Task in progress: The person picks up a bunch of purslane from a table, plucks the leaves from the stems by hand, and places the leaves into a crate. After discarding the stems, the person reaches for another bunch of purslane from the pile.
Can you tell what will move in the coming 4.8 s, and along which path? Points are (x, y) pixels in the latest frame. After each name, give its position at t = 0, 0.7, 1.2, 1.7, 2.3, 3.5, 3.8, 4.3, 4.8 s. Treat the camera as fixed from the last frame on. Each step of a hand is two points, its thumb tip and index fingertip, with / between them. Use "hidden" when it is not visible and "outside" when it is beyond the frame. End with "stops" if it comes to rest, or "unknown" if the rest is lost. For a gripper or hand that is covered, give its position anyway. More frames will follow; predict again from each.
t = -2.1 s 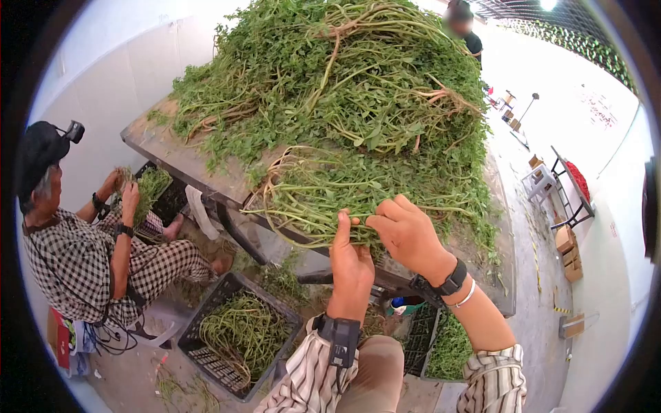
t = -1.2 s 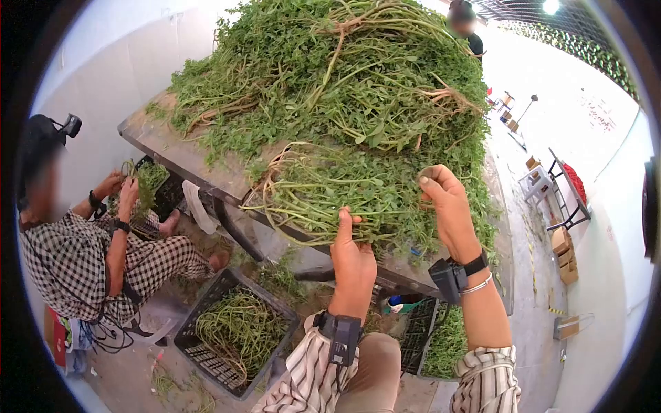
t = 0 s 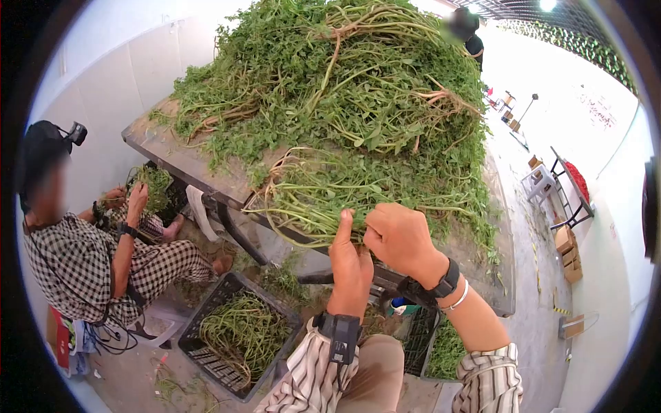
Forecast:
right hand: (376, 229)/(375, 225) (407, 212)/(397, 205) (393, 223)/(395, 222) (433, 167)/(426, 170) (391, 195)/(391, 187) (417, 162)/(408, 170) (366, 184)/(364, 176) (362, 201)/(365, 192) (369, 223)/(375, 218)

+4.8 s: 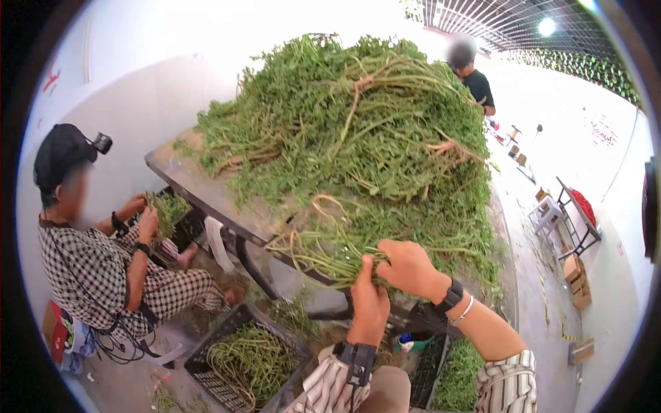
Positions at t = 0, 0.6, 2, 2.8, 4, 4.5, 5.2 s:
right hand: (382, 263)/(388, 259) (377, 209)/(379, 200) (436, 226)/(432, 229) (403, 254)/(404, 248) (413, 237)/(411, 236) (413, 240)/(410, 236) (426, 258)/(419, 247)

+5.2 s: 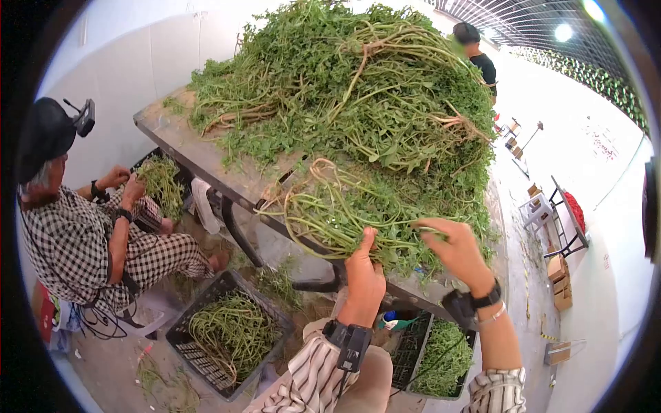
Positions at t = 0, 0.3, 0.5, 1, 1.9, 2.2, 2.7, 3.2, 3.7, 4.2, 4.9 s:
right hand: (428, 236)/(422, 223) (405, 226)/(391, 212) (405, 231)/(397, 221) (392, 245)/(399, 238) (427, 177)/(422, 186) (375, 181)/(390, 190) (386, 172)/(383, 171) (383, 183)/(385, 186) (386, 187)/(395, 191) (389, 247)/(387, 231) (387, 233)/(384, 235)

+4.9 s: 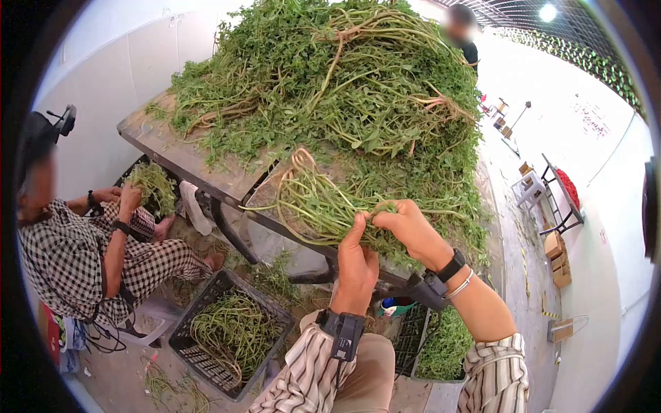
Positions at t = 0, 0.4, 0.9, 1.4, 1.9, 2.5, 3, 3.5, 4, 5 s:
bunch of purslane: (341, 211) (339, 210) (341, 212) (343, 212) (337, 213) (332, 210) (332, 211) (334, 211) (342, 208) (364, 217)
left hand: (355, 215)/(367, 214) (354, 215)/(365, 214) (341, 214)/(350, 222) (339, 211)/(346, 235) (331, 211)/(341, 235) (319, 211)/(330, 235) (330, 211)/(339, 237) (336, 215)/(344, 239) (345, 216)/(360, 226) (374, 223)/(380, 221)
right hand: (374, 220)/(371, 222) (387, 224)/(382, 213) (438, 168)/(428, 167) (409, 175)/(409, 180) (415, 227)/(408, 201) (449, 212)/(448, 201) (419, 190)/(418, 189) (371, 191)/(350, 174) (390, 192)/(388, 182) (397, 250)/(396, 235)

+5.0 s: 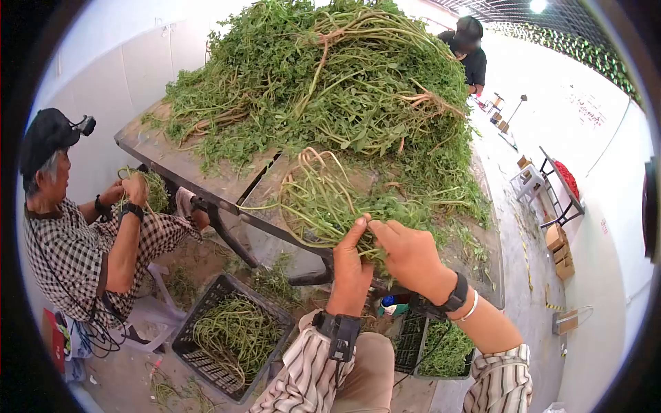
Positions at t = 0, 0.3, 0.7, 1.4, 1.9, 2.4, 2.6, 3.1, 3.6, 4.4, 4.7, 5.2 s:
bunch of purslane: (351, 215) (355, 213) (355, 208) (350, 214) (353, 207) (355, 194) (339, 184) (332, 186) (337, 191) (374, 202) (376, 205) (368, 206)
left hand: (362, 220)/(368, 218) (358, 220)/(366, 216) (363, 225)/(369, 221) (359, 218)/(362, 214) (372, 214)/(370, 209) (368, 197)/(366, 189) (351, 189)/(358, 184) (318, 186)/(324, 175) (315, 186)/(323, 177) (361, 199)/(369, 192) (370, 208)/(376, 203) (365, 210)/(368, 203)
right hand: (386, 246)/(383, 232) (416, 189)/(411, 184) (374, 186)/(359, 173) (395, 193)/(393, 183) (389, 224)/(385, 210) (444, 237)/(444, 220) (437, 279)/(427, 262) (350, 255)/(337, 238) (444, 221)/(442, 218) (477, 239)/(473, 241) (466, 218)/(460, 219) (450, 201)/(447, 202)

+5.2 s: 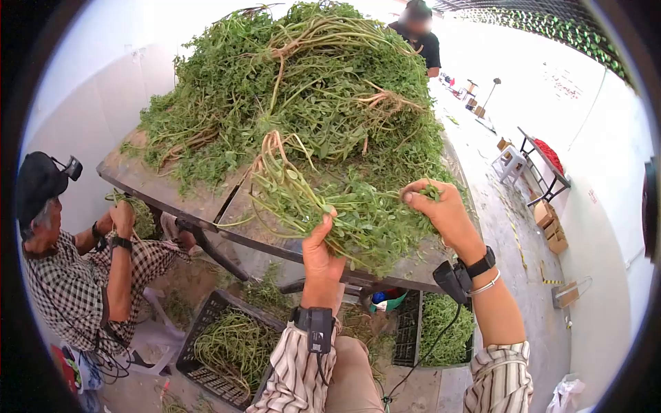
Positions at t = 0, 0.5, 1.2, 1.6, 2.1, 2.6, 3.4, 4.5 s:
right hand: (409, 197)/(408, 197) (367, 208)/(365, 194) (407, 168)/(401, 170) (447, 175)/(442, 174) (389, 235)/(381, 221) (385, 243)/(375, 224) (428, 194)/(423, 195) (394, 195)/(390, 193)

